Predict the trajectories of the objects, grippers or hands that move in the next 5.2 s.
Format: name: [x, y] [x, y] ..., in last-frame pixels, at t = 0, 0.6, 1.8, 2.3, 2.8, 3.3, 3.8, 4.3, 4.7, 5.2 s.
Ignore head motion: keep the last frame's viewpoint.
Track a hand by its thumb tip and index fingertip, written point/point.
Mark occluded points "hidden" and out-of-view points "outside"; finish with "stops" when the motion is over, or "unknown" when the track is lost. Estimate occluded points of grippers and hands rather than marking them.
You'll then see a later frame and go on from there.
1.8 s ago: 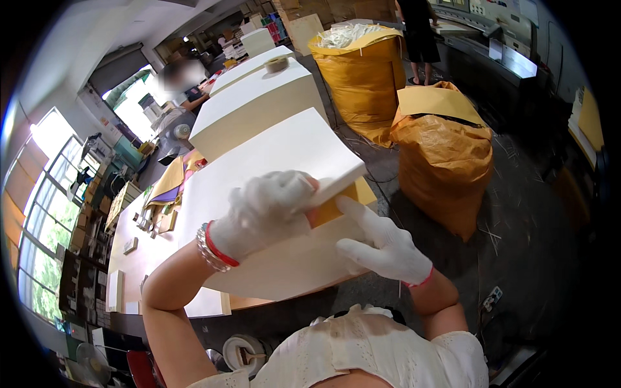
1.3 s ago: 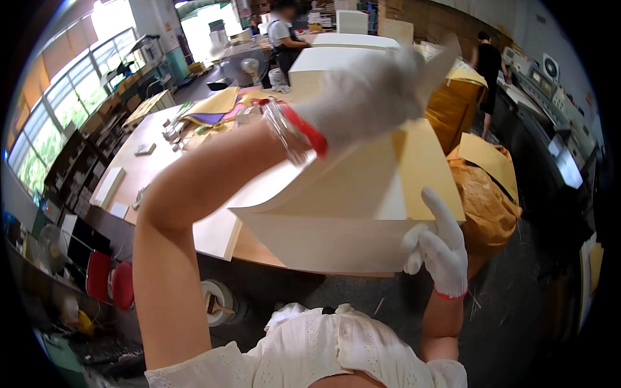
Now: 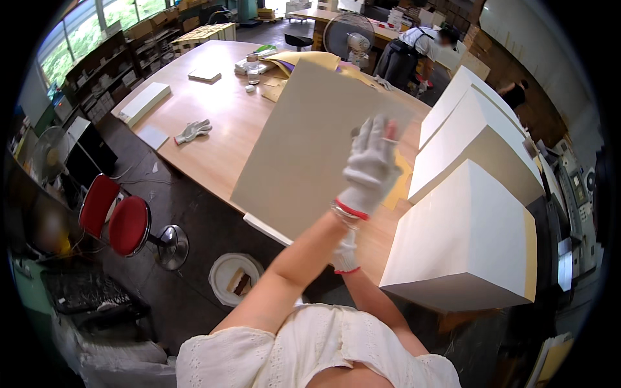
batch of white paper sheets: [310, 150] [309, 195] [304, 196] [304, 197] [307, 195] [367, 238] stops
yellow paper strip: [530, 254] [530, 254] [530, 254] [530, 254] [530, 254] [530, 254] [535, 260] [528, 266] [505, 247] [525, 267]
left hand: [394, 152]/[392, 121] [279, 169]/[273, 172] [240, 215]/[253, 207] [245, 215]/[254, 206] [245, 218]/[249, 207] [462, 233]/[475, 231] [521, 298]/[520, 277] [532, 258]/[536, 233] [516, 207]/[510, 199] [521, 241]/[526, 245]
right hand: [326, 227]/[333, 211] [319, 228]/[341, 223] [314, 263]/[327, 235] [312, 262]/[325, 236] [310, 262]/[321, 240] [412, 318]/[411, 302] [468, 310]/[473, 299] [470, 310]/[469, 299] [466, 309]/[464, 298] [470, 309]/[470, 303]

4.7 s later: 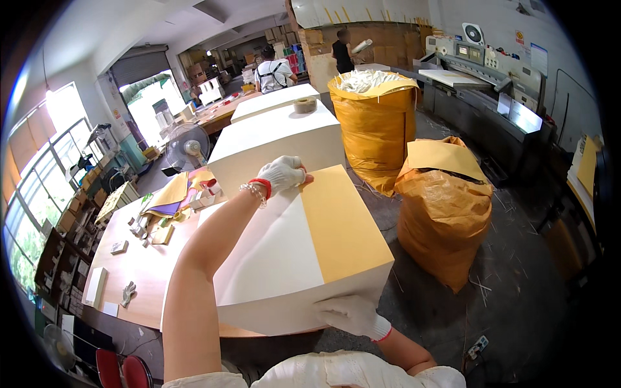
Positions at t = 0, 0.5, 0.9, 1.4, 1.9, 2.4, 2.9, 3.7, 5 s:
batch of white paper sheets: [277, 242] [277, 242] [277, 242] [277, 242] [277, 242] [294, 220] [293, 214] [292, 221] [145, 206]
yellow paper strip: [343, 218] [355, 224] [351, 215] [216, 228] hidden hidden hidden hidden hidden
left hand: [309, 178]/[300, 177] [310, 213]/[324, 207] [312, 197]/[314, 190] [215, 233]/[216, 231] [190, 198]/[196, 191] [342, 275]/[344, 254] [337, 272]/[338, 252] [338, 276]/[343, 253] [80, 175]/[81, 155]
right hand: [324, 318]/[316, 307] [325, 316]/[323, 309] [322, 310]/[322, 305] [342, 308]/[338, 308] [347, 306]/[346, 298] [367, 284]/[361, 278] [369, 288]/[360, 281] [376, 286]/[367, 277] [226, 323]/[209, 299]

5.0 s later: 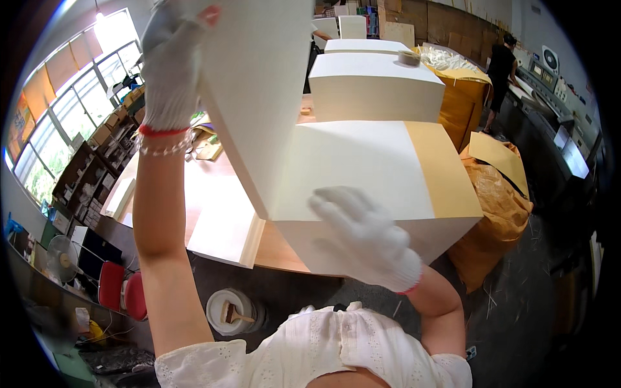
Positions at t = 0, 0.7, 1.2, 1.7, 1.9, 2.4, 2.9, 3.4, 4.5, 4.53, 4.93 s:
batch of white paper sheets: [257, 87] [165, 133] [233, 209] [247, 222] [241, 221] [239, 216] [237, 219] stops
yellow paper strip: [442, 167] [442, 167] [442, 167] [442, 167] [442, 167] [442, 167] [442, 167] [442, 167] [448, 165] [450, 165] [388, 118]
left hand: [196, 23]/[201, 6] [145, 129]/[137, 136] [246, 183]/[238, 167] [220, 201]/[218, 199] [214, 207]/[213, 204] [202, 252]/[203, 243] [201, 250]/[200, 245] [201, 252]/[199, 244] [445, 224]/[429, 193] [445, 221]/[429, 193] [344, 115]/[346, 119]
right hand: [323, 237]/[319, 203] [217, 222]/[227, 179] [250, 237]/[258, 228] [253, 238]/[275, 230] [249, 248]/[271, 234] [255, 268]/[256, 243] [255, 268]/[256, 246] [253, 269]/[254, 245] [377, 265]/[379, 250] [378, 264]/[379, 250] [384, 262]/[384, 251]

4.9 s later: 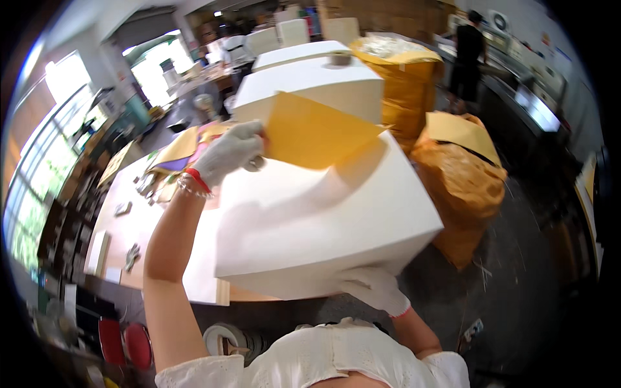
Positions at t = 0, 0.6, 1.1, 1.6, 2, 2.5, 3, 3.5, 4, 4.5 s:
batch of white paper sheets: [315, 209] [315, 209] [315, 209] [332, 183] [334, 184] [336, 182] [340, 179] [337, 177] stops
yellow paper strip: [315, 134] [247, 189] hidden hidden hidden hidden hidden hidden hidden hidden
left hand: [262, 148]/[267, 151] [236, 194]/[234, 196] [220, 153]/[222, 153] [376, 244]/[383, 223] [377, 243]/[384, 221] [381, 242]/[381, 222] [375, 236]/[381, 218] [371, 233]/[379, 216] [371, 234]/[381, 215] [375, 237]/[380, 217]
right hand: [343, 286]/[341, 275] [356, 286]/[357, 279] [343, 284]/[343, 279] [360, 280]/[359, 269] [380, 290]/[373, 278] [389, 285]/[380, 277] [397, 279]/[389, 259] [395, 275]/[385, 241] stops

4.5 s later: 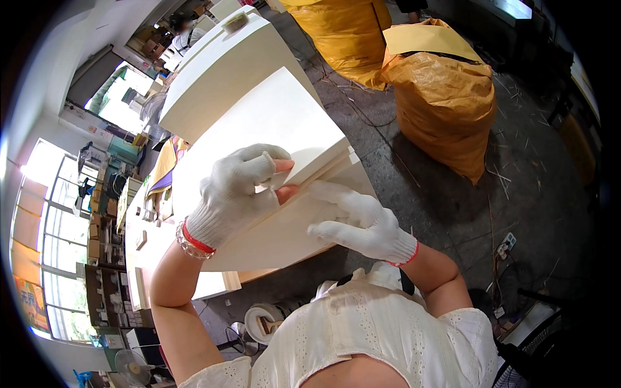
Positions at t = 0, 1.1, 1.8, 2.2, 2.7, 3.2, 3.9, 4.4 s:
batch of white paper sheets: [252, 141] [240, 162] [113, 212] [105, 250] [167, 244] [214, 248] [208, 253] [207, 254]
left hand: [291, 192]/[283, 171] [289, 182]/[290, 143] [83, 245]/[75, 238] [86, 265]/[84, 264] [158, 227]/[138, 224] [184, 248]/[187, 249] [197, 296]/[193, 287] [198, 294]/[195, 289]
right hand: [320, 232]/[309, 193] [340, 185]/[301, 159] [211, 271]/[190, 260] [187, 283]/[163, 258] [210, 272]/[209, 260] [216, 269]/[230, 251] [232, 291]/[223, 269] [236, 288]/[221, 270]

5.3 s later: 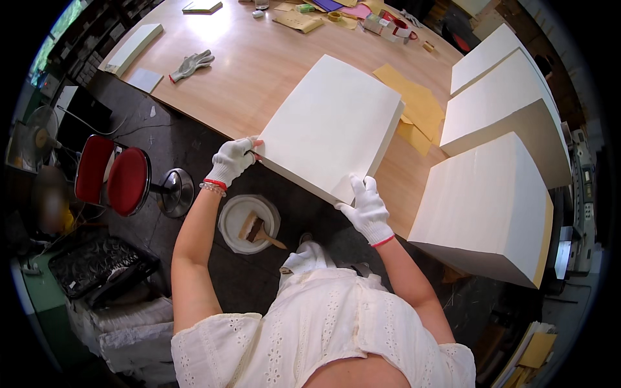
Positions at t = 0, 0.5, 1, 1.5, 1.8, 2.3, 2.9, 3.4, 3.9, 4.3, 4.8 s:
batch of white paper sheets: [328, 126] [329, 124] [333, 128] [360, 180] stops
batch of white paper sheets: [529, 206] [529, 206] [529, 206] [529, 206] [529, 206] [529, 206] [529, 206] [529, 206] [541, 229] [546, 246] [551, 247]
yellow paper strip: [545, 241] [545, 241] [545, 241] [545, 241] [546, 246] [543, 240] [413, 83] [437, 103] hidden hidden hidden
left hand: [256, 154]/[258, 142] [256, 153]/[253, 136] [256, 144]/[255, 137] [513, 213]/[524, 212] [527, 281]/[531, 258] [535, 257]/[533, 247] [395, 71]/[386, 68] [442, 80]/[439, 73] [526, 255]/[531, 250] [526, 274]/[532, 268] [531, 268]/[538, 266]
right hand: [339, 206]/[353, 177] [343, 203]/[363, 172] [345, 191]/[364, 186] [444, 263]/[436, 249] [480, 271]/[479, 259] [484, 271]/[479, 262] [489, 274]/[484, 273] [491, 278]/[486, 272] [499, 281]/[496, 272] [512, 284]/[510, 277] [522, 294]/[524, 277]

